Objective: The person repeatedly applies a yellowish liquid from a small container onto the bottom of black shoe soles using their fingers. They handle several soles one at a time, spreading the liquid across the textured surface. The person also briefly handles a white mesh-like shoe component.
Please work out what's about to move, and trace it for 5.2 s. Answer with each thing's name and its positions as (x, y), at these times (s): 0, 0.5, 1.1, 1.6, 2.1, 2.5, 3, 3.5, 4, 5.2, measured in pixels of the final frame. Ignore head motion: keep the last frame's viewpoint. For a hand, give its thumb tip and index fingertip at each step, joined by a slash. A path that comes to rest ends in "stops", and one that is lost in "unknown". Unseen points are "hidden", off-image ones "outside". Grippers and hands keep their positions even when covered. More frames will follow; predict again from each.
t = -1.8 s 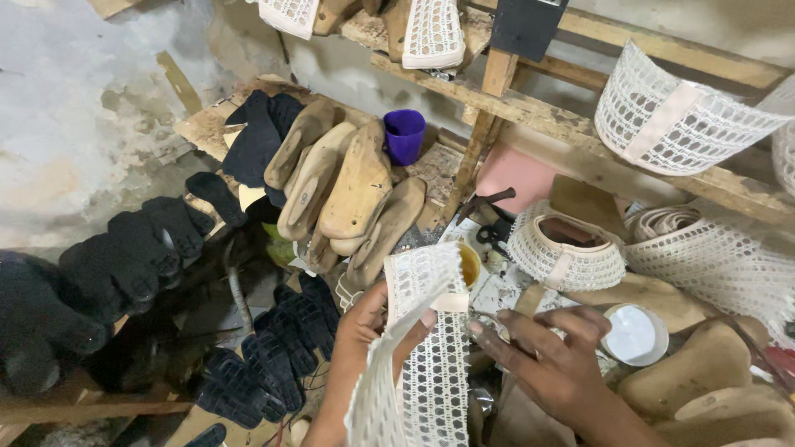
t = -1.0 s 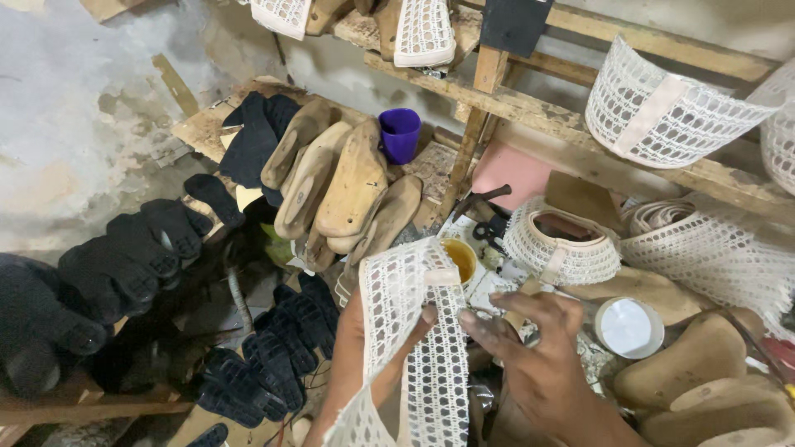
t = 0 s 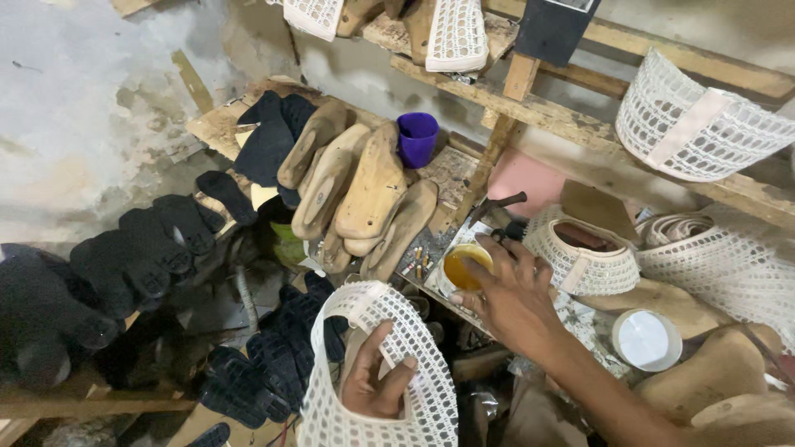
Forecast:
white mesh shoe upper: (395, 366) (404, 351) (407, 349) (422, 353) (426, 359) (388, 354) (381, 346) (426, 338) (402, 343) (382, 356)
left hand: (413, 363)/(391, 327) (425, 349)/(414, 311) (448, 347)/(430, 304) (455, 335)/(439, 299) (427, 322)/(410, 301) (389, 358)/(386, 336) (402, 346)/(407, 328) (450, 350)/(452, 317) (430, 341)/(433, 309) (380, 350)/(382, 348)
right hand: (460, 301)/(465, 264) (487, 336)/(463, 310) (516, 357)/(487, 343) (525, 346)/(494, 320) (483, 367)/(512, 289) (484, 310)/(486, 259) (477, 300)/(469, 285) (518, 334)/(480, 312) (520, 370)/(502, 354) (468, 305)/(472, 266)

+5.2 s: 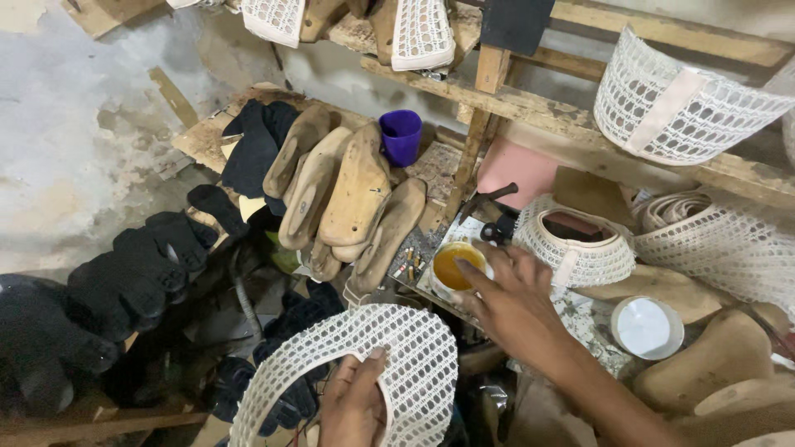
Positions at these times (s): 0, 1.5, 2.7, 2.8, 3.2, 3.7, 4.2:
white mesh shoe upper: (379, 360) (403, 373) (389, 359) (384, 358) (380, 343) (371, 344) (398, 347)
left hand: (376, 354)/(379, 352) (388, 360)/(386, 353) (356, 349)/(362, 325) (352, 344)/(362, 323) (394, 338)/(395, 320) (397, 347)/(398, 335) (435, 368)/(436, 340)
right hand: (461, 303)/(463, 263) (518, 347)/(470, 322) (510, 363)/(476, 328) (507, 363)/(474, 323) (454, 349)/(475, 272) (464, 284)/(465, 263) (494, 320)/(460, 288)

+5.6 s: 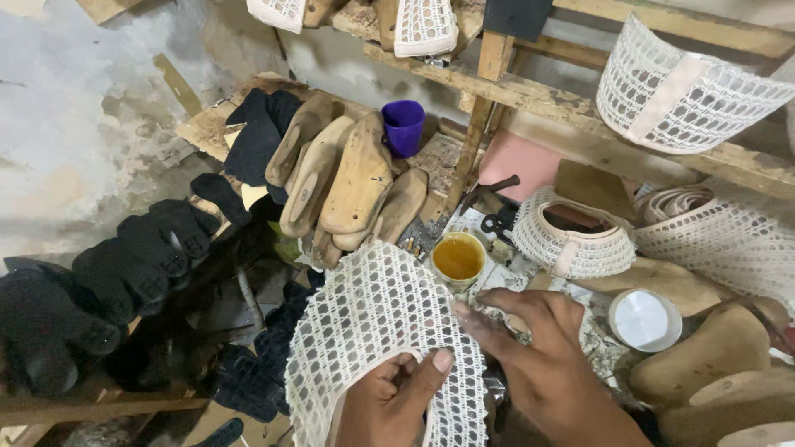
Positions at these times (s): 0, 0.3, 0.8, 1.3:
white mesh shoe upper: (381, 333) (366, 324) (359, 319) (366, 309)
left hand: (439, 357)/(418, 397) (413, 327)/(408, 361) (400, 343)/(396, 316) (409, 337)/(405, 309)
right hand: (501, 350)/(466, 313) (470, 368)/(465, 310) (449, 283)/(455, 255) (470, 332)/(452, 291)

